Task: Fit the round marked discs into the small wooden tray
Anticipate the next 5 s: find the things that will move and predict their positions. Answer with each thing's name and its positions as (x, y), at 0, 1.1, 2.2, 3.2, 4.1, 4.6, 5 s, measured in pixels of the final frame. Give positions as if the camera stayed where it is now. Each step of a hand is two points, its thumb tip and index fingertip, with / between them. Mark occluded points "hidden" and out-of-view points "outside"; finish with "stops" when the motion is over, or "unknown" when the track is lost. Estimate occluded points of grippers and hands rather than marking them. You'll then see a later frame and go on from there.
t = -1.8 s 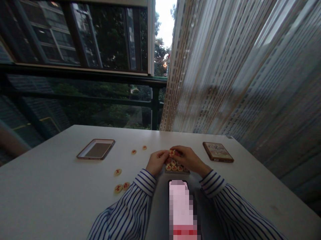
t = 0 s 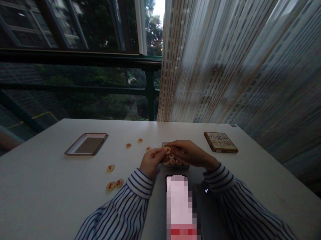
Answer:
round wooden disc with red character: (168, 151) (167, 148) (183, 144) (182, 148) stops
right hand: (172, 151)/(164, 146) (168, 152)/(164, 148) (183, 145)/(183, 143) (183, 150)/(181, 148) stops

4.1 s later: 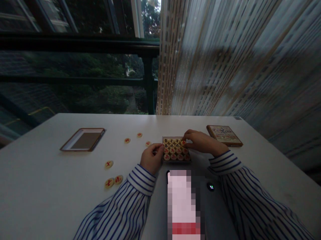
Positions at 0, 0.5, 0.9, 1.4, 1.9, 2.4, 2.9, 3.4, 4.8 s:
left hand: (164, 147)/(164, 147) (164, 147)/(165, 147) (164, 147)/(165, 147) (164, 147)/(165, 147) (165, 147)/(165, 147) (165, 147)/(166, 147) (165, 147)/(165, 147) (165, 148)/(165, 148) (145, 137)/(144, 135)
right hand: (185, 145)/(182, 142) (184, 143)/(182, 142) (185, 143)/(182, 143) (184, 144)/(182, 143) (185, 144)/(182, 143) (185, 144)/(181, 144) (185, 145)/(181, 143) (186, 142)/(183, 142) (181, 132)/(177, 131)

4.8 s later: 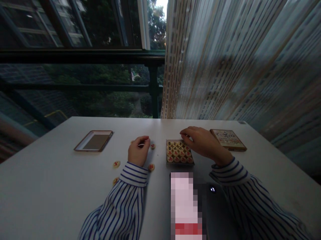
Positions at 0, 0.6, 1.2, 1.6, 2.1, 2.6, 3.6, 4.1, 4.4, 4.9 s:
round wooden disc with red character: (153, 146) (153, 146) (153, 146) (152, 146) (153, 143) (157, 141) (181, 134) stops
left hand: (150, 140)/(149, 138) (153, 145)/(151, 141) (154, 148)/(152, 143) (153, 147)/(153, 144) (154, 145)/(153, 139) (158, 144)/(156, 139) (180, 138)/(178, 131) (182, 141)/(181, 133) (181, 139)/(179, 133) (180, 137)/(180, 134)
right hand: (184, 135)/(180, 134) (177, 138)/(174, 137) (176, 140)/(173, 138) (177, 140)/(174, 138) (178, 140)/(175, 137) (181, 139)/(177, 137) (190, 134)/(186, 134) (185, 136)/(182, 136) (184, 137)/(181, 134) (184, 138)/(180, 134)

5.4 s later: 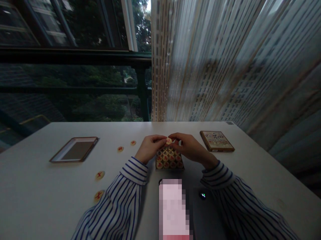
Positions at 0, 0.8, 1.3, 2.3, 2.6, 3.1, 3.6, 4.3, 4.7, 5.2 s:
round wooden disc with red character: (169, 141) (171, 145) (171, 148) (172, 150) stops
left hand: (169, 140)/(169, 139) (162, 140)/(162, 139) (157, 140)/(157, 139) (157, 144)/(157, 143) stops
right hand: (170, 144)/(167, 139) (172, 149)/(170, 144) (171, 150)/(170, 146) (172, 152)/(170, 149) (173, 152)/(170, 149) (173, 151)/(170, 150) (173, 152)/(171, 151) (173, 152)/(171, 151) (173, 152)/(171, 151) (175, 145)/(173, 144)

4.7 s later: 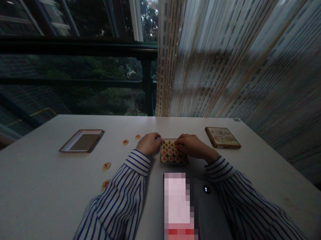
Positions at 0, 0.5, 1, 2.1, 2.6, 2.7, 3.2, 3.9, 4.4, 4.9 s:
round wooden disc with red character: hidden hidden hidden (110, 186) (111, 184) (111, 184) (112, 183) (113, 182) (111, 180) (115, 169)
left hand: (162, 139)/(161, 138) (161, 138)/(161, 136) (163, 134)/(163, 131) (152, 174)/(155, 168) (111, 175)/(112, 170) (110, 178)/(111, 172) (116, 186)/(116, 176) (116, 184)/(118, 176) (113, 183)/(113, 173) (118, 170)/(118, 159)
right hand: (177, 146)/(175, 146) (180, 140)/(178, 140) (183, 137)/(178, 135) (179, 149)/(176, 146) (147, 164)/(145, 163) (139, 168)/(136, 168) (130, 180)/(125, 178) (131, 181)/(126, 179) (131, 180)/(127, 177) (136, 169)/(132, 166)

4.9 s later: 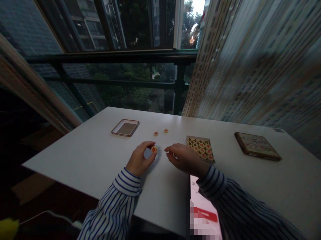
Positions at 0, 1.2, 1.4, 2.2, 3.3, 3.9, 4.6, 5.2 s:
round wooden disc with red character: (154, 150) (193, 122) (193, 124) (195, 129) (195, 129) (194, 131) (197, 140) (198, 142)
left hand: (155, 153)/(155, 144) (194, 125)/(195, 118) (194, 126)/(194, 121) (194, 129)/(194, 129) (192, 128)/(194, 129) (192, 129)/(193, 129) (187, 130)/(187, 130) (187, 131)/(187, 131)
right hand: (169, 155)/(165, 152) (202, 126)/(198, 125) (198, 127)/(195, 126) (199, 131)/(194, 131) (196, 132)/(194, 128) (195, 134)/(194, 131) (198, 141)/(196, 140) (198, 143)/(196, 142)

